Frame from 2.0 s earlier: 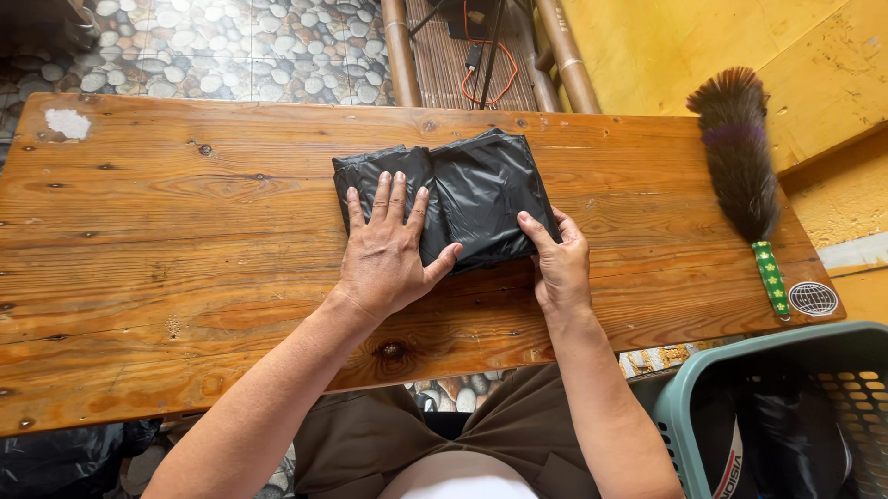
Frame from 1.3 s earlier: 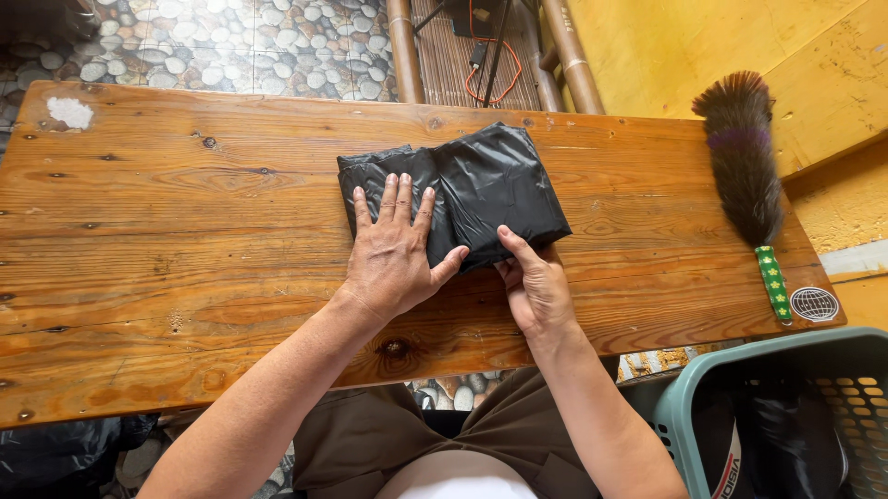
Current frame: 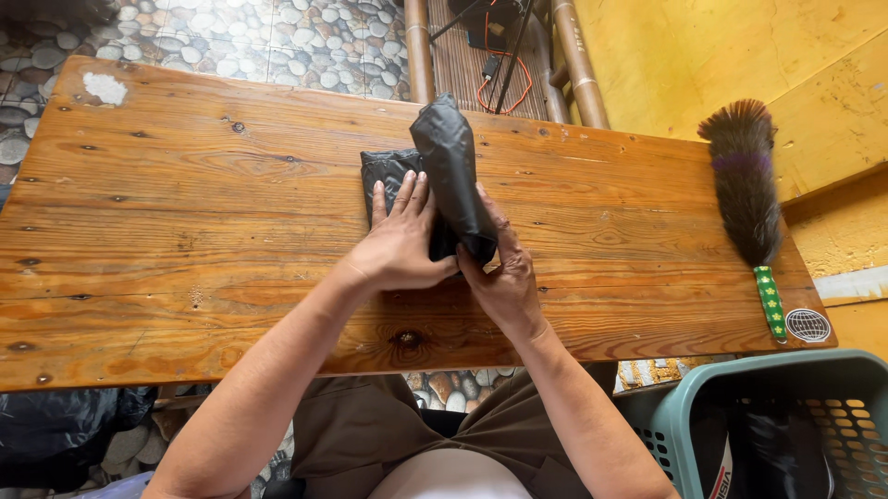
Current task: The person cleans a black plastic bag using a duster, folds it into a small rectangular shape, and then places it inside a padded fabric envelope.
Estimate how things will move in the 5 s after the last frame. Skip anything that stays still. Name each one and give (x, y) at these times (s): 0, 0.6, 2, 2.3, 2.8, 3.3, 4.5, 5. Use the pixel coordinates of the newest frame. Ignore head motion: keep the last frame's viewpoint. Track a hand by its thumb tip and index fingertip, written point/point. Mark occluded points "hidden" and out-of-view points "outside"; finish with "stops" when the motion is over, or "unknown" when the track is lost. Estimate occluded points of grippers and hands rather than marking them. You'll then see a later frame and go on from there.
folded black plastic bag: (436, 191) (419, 201) (455, 176) (460, 189) (464, 209) (470, 228) (542, 181) (525, 193)
left hand: (456, 259)/(441, 184) (416, 175)/(347, 160) (415, 192)/(394, 194) (429, 207)/(407, 190) (454, 210)/(418, 209) (467, 250)/(433, 221) (515, 165)/(493, 169) (504, 149)/(480, 138)
right hand: (460, 247)/(481, 192) (453, 266)/(423, 221) (455, 245)/(512, 176) (465, 221)/(511, 158) (483, 195)/(507, 188) (454, 217)/(495, 113) (595, 149)/(582, 179) (574, 161)/(563, 188)

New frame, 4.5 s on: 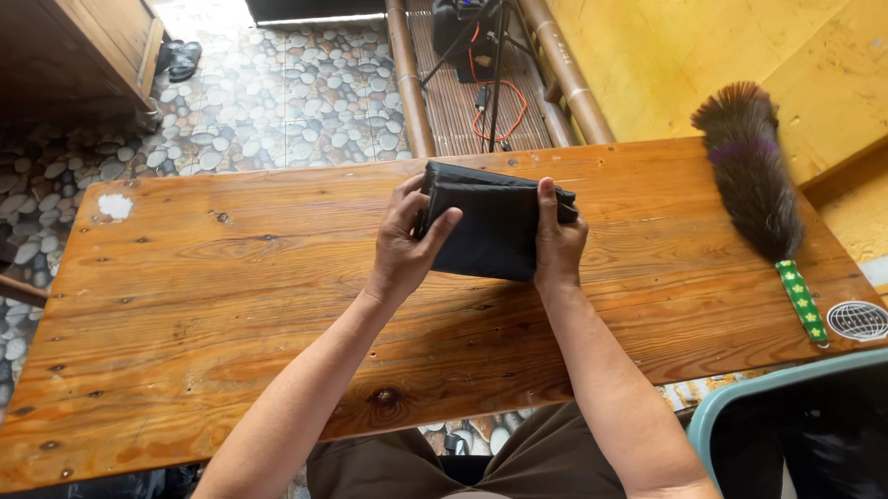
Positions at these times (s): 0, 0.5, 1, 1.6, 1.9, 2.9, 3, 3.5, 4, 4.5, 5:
folded black plastic bag: (493, 222) (480, 236) (463, 245) (458, 247) (475, 223) (488, 227) (488, 229) (463, 260) (455, 266) stops
left hand: (454, 215)/(436, 221) (438, 203)/(424, 193) (419, 190)/(417, 213) (435, 213)/(426, 223) (455, 257)/(438, 198) (456, 239)/(453, 227) (452, 234)/(454, 230) (450, 226)/(434, 222) (436, 214)/(429, 240) (427, 210)/(428, 238) (423, 205)/(427, 232)
right hand: (544, 180)/(541, 209) (528, 194)/(526, 220) (553, 196)/(517, 212) (426, 256)/(449, 178) (466, 238)/(502, 179) (483, 221)/(519, 186) (482, 221)/(517, 186) (460, 223)/(463, 207) (453, 222)/(453, 224) (477, 208)/(484, 222) (471, 207)/(489, 232)

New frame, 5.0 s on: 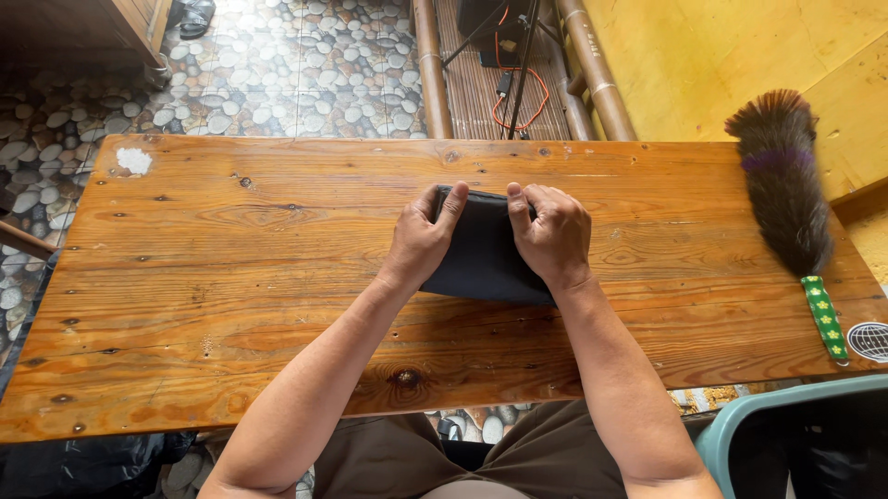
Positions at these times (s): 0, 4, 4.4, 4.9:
folded black plastic bag: (486, 247) (478, 235) (494, 276) (558, 251)
black fabric pouch with blue zipper: hidden outside (176, 326) (383, 213)
left hand: (461, 185)/(460, 214) outside (204, 233)/(178, 227) (454, 161)/(438, 145)
right hand: (513, 191)/(525, 219) (447, 181)/(467, 190) (465, 238)/(471, 223) (558, 227)/(568, 191)

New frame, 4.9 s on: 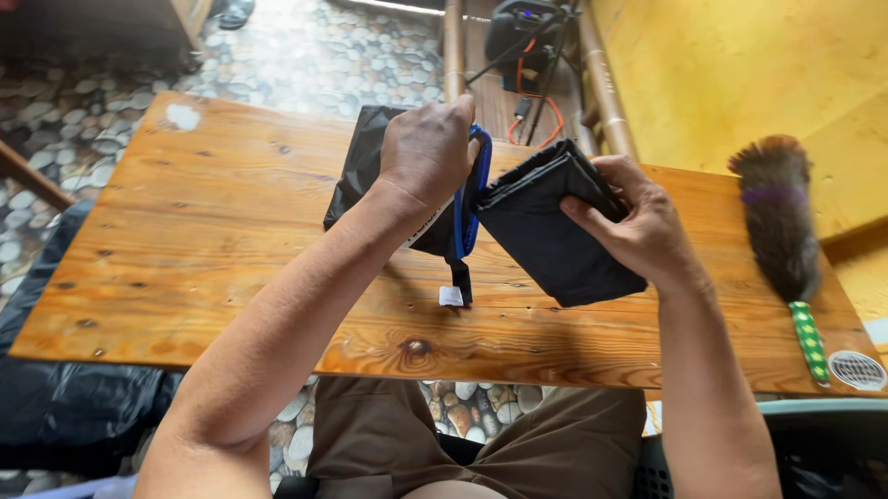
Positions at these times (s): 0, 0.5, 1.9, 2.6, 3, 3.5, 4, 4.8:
folded black plastic bag: (561, 226) (558, 221) (552, 230) (523, 227) (512, 244) hidden hidden hidden
black fabric pouch with blue zipper: (405, 180) (454, 126) (522, 76) (545, 99) (545, 157) (525, 198) (519, 203) (522, 205)
left hand: (475, 142)/(463, 125) (533, 144)/(527, 134) (520, 146)/(472, 95) (518, 200)/(498, 145) (508, 232)/(491, 178) (504, 242)/(497, 162) (493, 232)/(485, 188) (497, 221)/(484, 195)
right hand: (563, 206)/(575, 176) (546, 207)/(569, 176) (569, 188)/(601, 156) (553, 206)/(577, 181) (547, 238)/(557, 201) (537, 246)/(549, 193) (529, 233)/(539, 202) (529, 225)/(541, 195)

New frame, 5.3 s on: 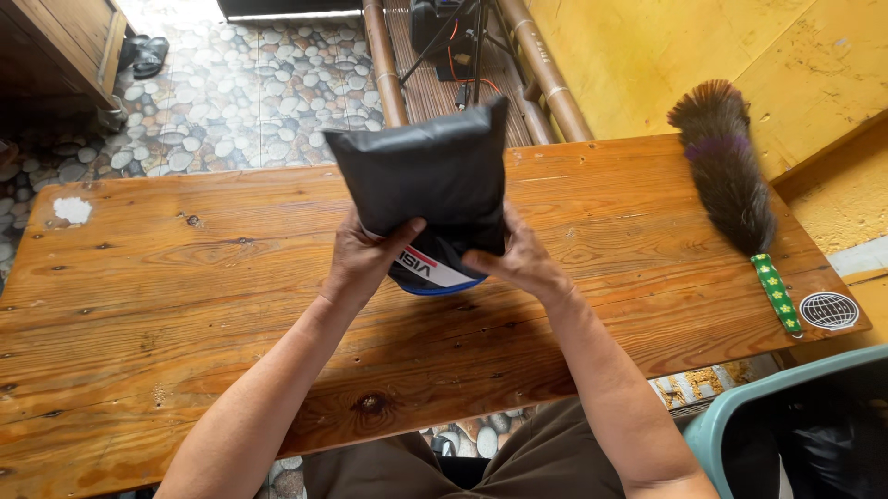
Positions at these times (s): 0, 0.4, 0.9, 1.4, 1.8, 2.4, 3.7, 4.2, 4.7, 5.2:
black fabric pouch with blue zipper: (427, 197) (386, 158) (385, 181) (468, 271) (453, 278) (442, 285) (418, 285) stops
left hand: (419, 227)/(400, 207) (389, 192)/(374, 180) (371, 217)/(404, 207) (459, 257)/(422, 183) (443, 239)/(432, 199) (415, 247)/(413, 224) (405, 287)/(399, 272) (403, 281)/(397, 272) stops
right hand: (460, 262)/(471, 207) (445, 233)/(460, 186) (433, 199)/(451, 190) (486, 241)/(473, 219) (468, 250)/(462, 223) (459, 267)/(462, 235) (440, 287)/(432, 266) (431, 283)/(436, 270) (424, 275)/(433, 264) (424, 273)/(432, 262)

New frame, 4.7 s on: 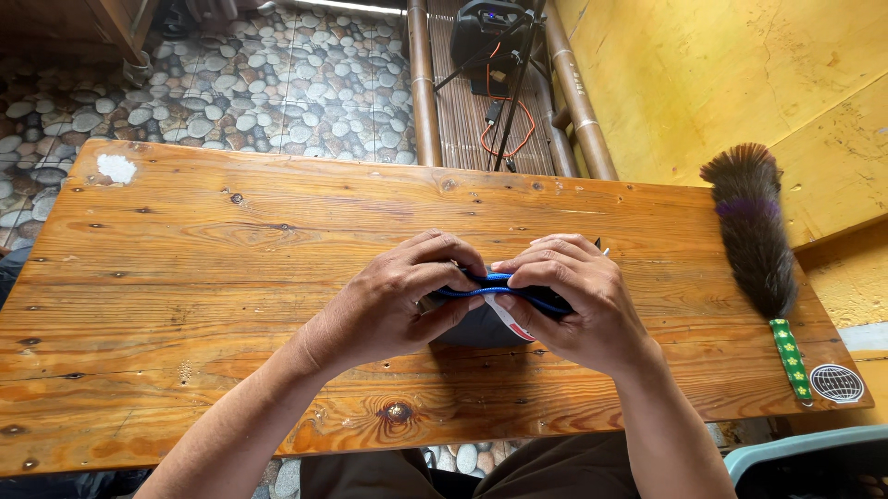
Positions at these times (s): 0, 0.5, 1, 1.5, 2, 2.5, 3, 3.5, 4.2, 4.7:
black fabric pouch with blue zipper: (493, 310) (495, 308) (496, 310) (498, 312) (496, 311) (492, 311) (484, 313) (473, 315) (486, 318) (486, 318)
left hand: (483, 299)/(475, 296) (484, 297)/(473, 293) (481, 291)/(466, 295) (482, 289)/(471, 289) (479, 284)/(483, 272) (482, 294)/(481, 267) (484, 289)/(481, 271) (475, 287)/(471, 276) (469, 285)/(463, 280) (469, 284)/(463, 282)
right hand: (496, 296)/(507, 287) (496, 294)/(507, 285) (498, 290)/(510, 290) (496, 287)/(497, 277) (499, 287)/(499, 280) (501, 282)/(495, 280) (496, 284)/(493, 282) (485, 285)/(486, 260) (422, 285)/(417, 278) (417, 279)/(407, 282)

